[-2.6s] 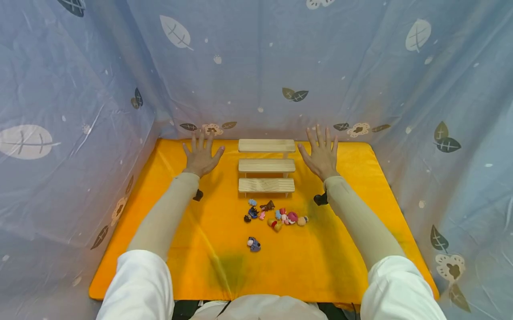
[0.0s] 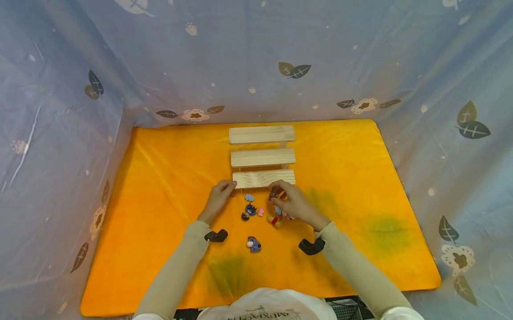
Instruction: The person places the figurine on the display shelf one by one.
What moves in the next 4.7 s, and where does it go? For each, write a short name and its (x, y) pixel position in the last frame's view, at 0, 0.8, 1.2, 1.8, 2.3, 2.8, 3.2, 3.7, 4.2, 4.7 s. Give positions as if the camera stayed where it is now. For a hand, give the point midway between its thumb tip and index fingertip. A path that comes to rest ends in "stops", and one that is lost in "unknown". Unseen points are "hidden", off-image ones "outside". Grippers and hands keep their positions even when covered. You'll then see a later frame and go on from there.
brown horned animal figurine: (275, 192) (289, 167) (289, 171) (288, 174) stops
right hand: (271, 194) (289, 165) (291, 166) (288, 173) (289, 173) (294, 162) (274, 178) (252, 203) (245, 216) (245, 220)

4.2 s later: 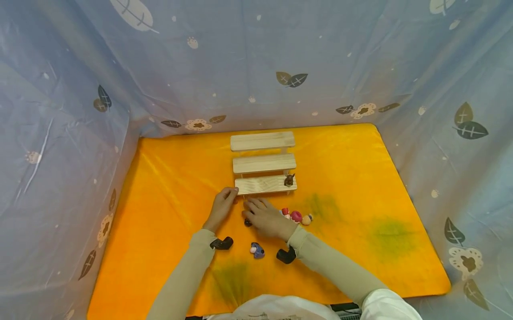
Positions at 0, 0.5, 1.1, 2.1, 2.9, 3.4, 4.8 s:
black and dark blue figurine: (248, 222) (247, 222) (248, 223) (254, 208) (263, 193) (268, 182) (273, 172)
right hand: (247, 220) (247, 225) (246, 227) (249, 201) (257, 184) (268, 171) (277, 165)

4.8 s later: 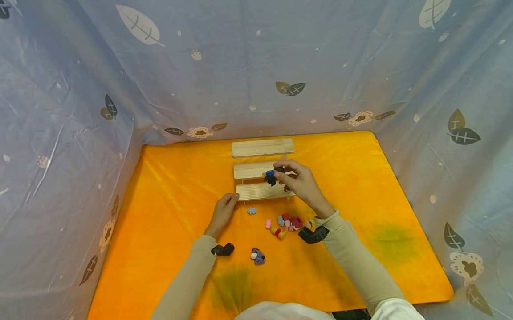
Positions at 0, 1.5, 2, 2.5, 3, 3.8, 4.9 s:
black and dark blue figurine: (273, 177) (280, 169) (276, 175) (274, 180) (273, 182) (272, 185) (272, 187)
right hand: (276, 170) (282, 163) (276, 172) (274, 177) (273, 179) (272, 181) (272, 184)

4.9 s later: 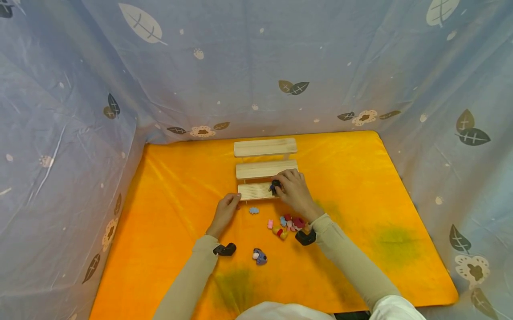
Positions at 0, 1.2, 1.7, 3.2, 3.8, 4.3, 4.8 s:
right hand: (275, 184) (273, 180) (259, 194) (251, 217) (254, 220) (255, 221) (251, 217)

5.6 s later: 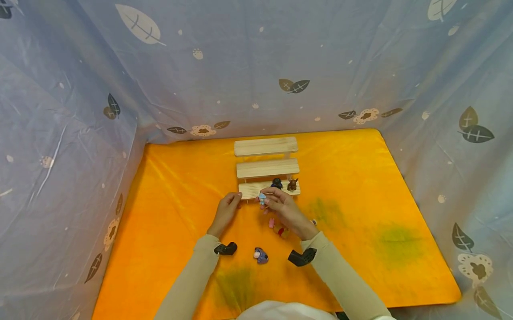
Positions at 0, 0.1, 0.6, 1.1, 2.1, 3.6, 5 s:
small light blue figurine: (262, 198) (264, 197) (266, 193) (268, 189) (271, 179) (263, 182) (263, 186)
right hand: (263, 196) (265, 194) (266, 190) (267, 188) (272, 178) (263, 182) (263, 187)

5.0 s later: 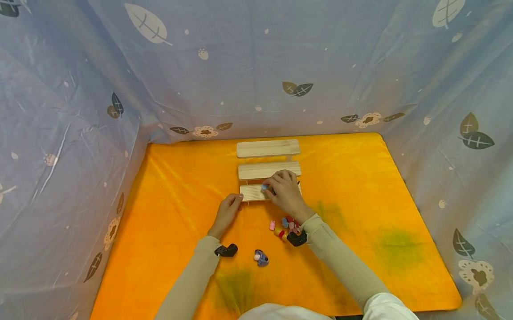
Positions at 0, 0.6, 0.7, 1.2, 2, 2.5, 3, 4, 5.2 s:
right hand: (265, 189) (265, 190) (265, 190) (265, 191) (273, 179) (285, 176) (295, 182) (290, 206) (284, 225)

